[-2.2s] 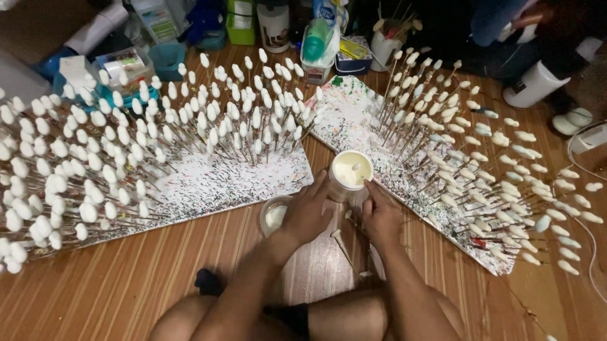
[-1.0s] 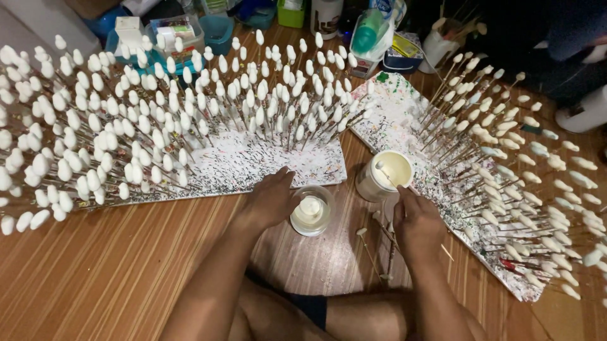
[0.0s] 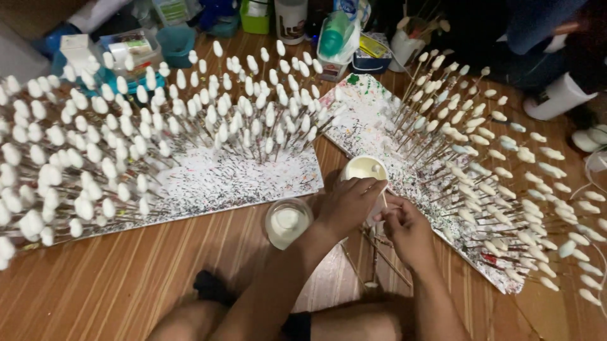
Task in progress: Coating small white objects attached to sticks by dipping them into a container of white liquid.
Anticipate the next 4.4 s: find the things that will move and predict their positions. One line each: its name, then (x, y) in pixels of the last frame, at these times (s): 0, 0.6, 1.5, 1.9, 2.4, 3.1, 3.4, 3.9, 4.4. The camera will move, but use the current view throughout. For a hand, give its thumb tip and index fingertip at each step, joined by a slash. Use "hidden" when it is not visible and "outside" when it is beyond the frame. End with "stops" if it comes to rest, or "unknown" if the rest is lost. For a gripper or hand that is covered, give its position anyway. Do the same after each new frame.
wooden stick with white oval tip: (384, 197) (401, 190) (386, 183) (403, 188) (393, 212) (387, 201) (388, 200) (397, 196) (409, 202)
left hand: (376, 193)/(385, 182) (371, 183)/(377, 173) (365, 205)/(359, 166) (362, 199)/(371, 171) (372, 217)/(377, 184) (358, 193)/(365, 177) (361, 190)/(362, 178) (359, 205)/(361, 179) (338, 227)/(334, 188)
right hand: (390, 215)/(386, 198) (413, 196)/(405, 190) (389, 181)/(382, 189) (415, 192)/(407, 189) (404, 216)/(395, 213) (389, 208)/(383, 189) (389, 207)/(383, 189) (396, 208)/(391, 190) (410, 207)/(407, 196)

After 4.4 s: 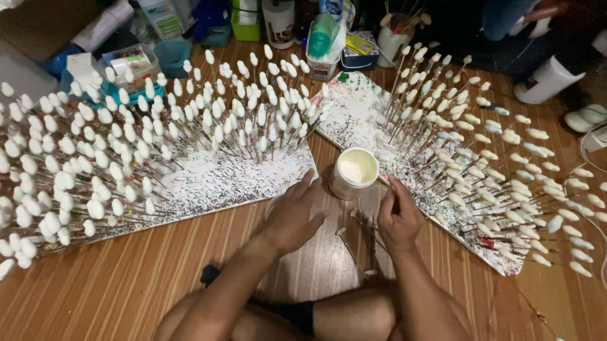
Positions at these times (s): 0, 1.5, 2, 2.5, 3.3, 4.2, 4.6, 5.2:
wooden stick with white oval tip: (391, 188) (364, 222) (336, 216) (324, 223) (327, 225) (331, 225) (329, 222) (333, 225)
left hand: (324, 216)/(319, 180) (276, 218)/(266, 191) (275, 221)/(263, 199) (274, 221)/(263, 207) (274, 220)/(264, 207) (261, 211)/(253, 205) (261, 207)/(251, 201) (263, 205)/(251, 198)
right hand: (392, 193)/(388, 182) (356, 211)/(354, 204) (339, 222)/(329, 215) (310, 231)/(309, 227) (315, 236)/(312, 228) (327, 229)/(323, 219) stops

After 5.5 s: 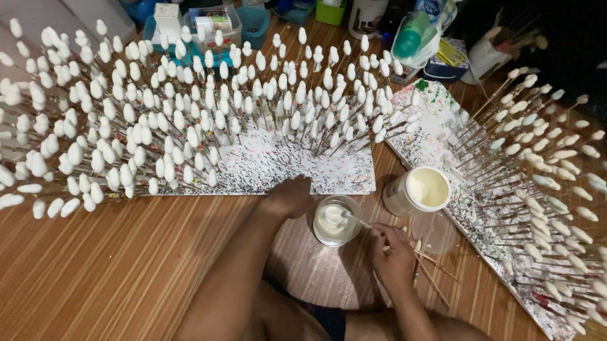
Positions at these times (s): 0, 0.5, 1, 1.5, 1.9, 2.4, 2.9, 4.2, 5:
wooden stick with white oval tip: (387, 238) (386, 236) (384, 237) (389, 235) (396, 167) (368, 144) (366, 142) (370, 146) hidden
left hand: (313, 217)/(305, 188) (318, 198)/(304, 187) (317, 199)/(303, 187) (316, 197)/(306, 184) (321, 186)/(316, 167) (318, 189)/(312, 172) (320, 190)/(311, 173) (324, 190)/(317, 172) (350, 220)/(349, 191)
right hand: (377, 235)/(374, 228) (376, 237)/(372, 226) (374, 237)/(372, 229) (378, 234)/(375, 222) (385, 166)/(386, 164) (359, 143)/(361, 143) (359, 144)/(361, 142) (366, 170)/(369, 161) (391, 256)/(393, 255)

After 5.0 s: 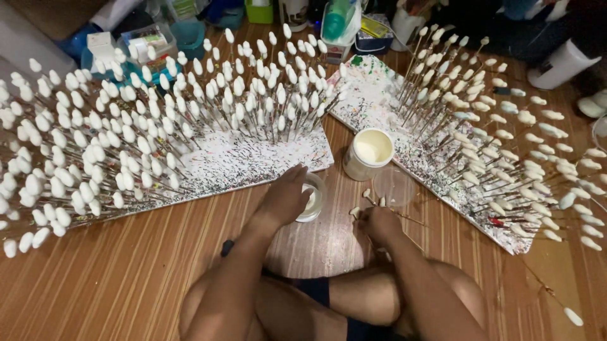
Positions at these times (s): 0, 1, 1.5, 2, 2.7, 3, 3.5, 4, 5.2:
wooden stick with white oval tip: (365, 227) (408, 145) (389, 154) (386, 160) (387, 159) (386, 160) (387, 159) (394, 165) (388, 176)
left hand: (309, 195)/(304, 170) (365, 165)/(362, 142) (354, 174)/(355, 159) (354, 174)/(356, 160) (354, 173)/(357, 160) (354, 174)/(357, 160) (354, 174)/(357, 159) (372, 184)/(374, 155) (352, 180)/(357, 157)
right hand: (362, 224)/(364, 223) (423, 145)/(410, 146) (387, 155)/(385, 153) (380, 161)/(378, 160) (386, 158)/(382, 158) (385, 159)/(381, 162) (386, 157)/(382, 159) (398, 167)/(391, 165) (386, 183)/(379, 169)

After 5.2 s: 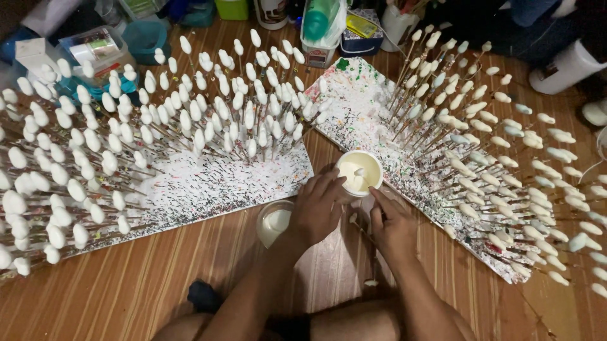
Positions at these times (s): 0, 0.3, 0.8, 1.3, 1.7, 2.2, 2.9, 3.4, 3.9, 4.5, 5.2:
wooden stick with white oval tip: (379, 199) (379, 197) (388, 191) (395, 190) (391, 192) (391, 192) (348, 208) (356, 237) (322, 221) (319, 224) (319, 226)
left hand: (338, 203)/(345, 179) (337, 202)/(345, 179) (337, 200)/(345, 176) (337, 201)/(345, 176) (336, 203)/(345, 176) (333, 206)/(337, 176) (254, 221)/(249, 191) (250, 216)/(245, 195) (251, 220)/(248, 202) (251, 229)/(251, 218) (255, 230)/(252, 218)
right hand: (377, 206)/(368, 191) (378, 204)/(369, 189) (386, 203)/(380, 187) (396, 201)/(392, 188) (388, 200)/(383, 185) (388, 201)/(382, 185) (347, 211)/(342, 204) (337, 234)/(333, 227) (315, 223)/(306, 218) (311, 234)/(307, 229) (316, 234)/(310, 230)

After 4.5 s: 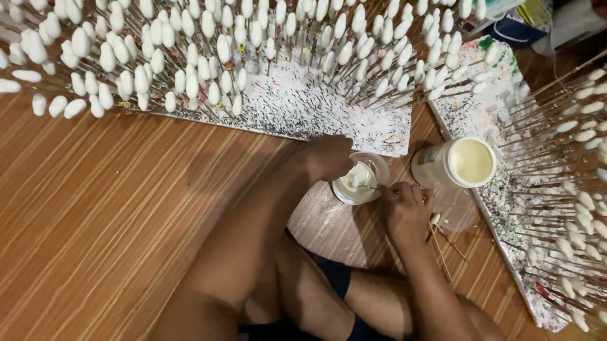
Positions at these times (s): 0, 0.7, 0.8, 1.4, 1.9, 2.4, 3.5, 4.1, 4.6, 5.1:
wooden stick with white oval tip: (398, 192) (396, 194) (395, 195) (400, 196) (419, 211) (412, 206) (409, 201) (418, 206) (468, 133) (437, 105)
left hand: (344, 167)/(342, 156) (347, 169)/(343, 157) (346, 169)/(342, 157) (344, 170)/(341, 159) (339, 160)/(335, 162) (339, 161)/(336, 156) (340, 160)/(336, 158) (341, 158)/(339, 143) (360, 140)/(361, 123) (354, 143)/(352, 128)
right hand: (386, 198)/(384, 191) (390, 199)/(384, 193) (390, 200)/(383, 194) (388, 199)/(389, 196) (408, 210)/(410, 201) (398, 204)/(398, 193) (400, 200)/(401, 190) (406, 202)/(407, 195) (447, 134)/(454, 129) (426, 96)/(430, 95)

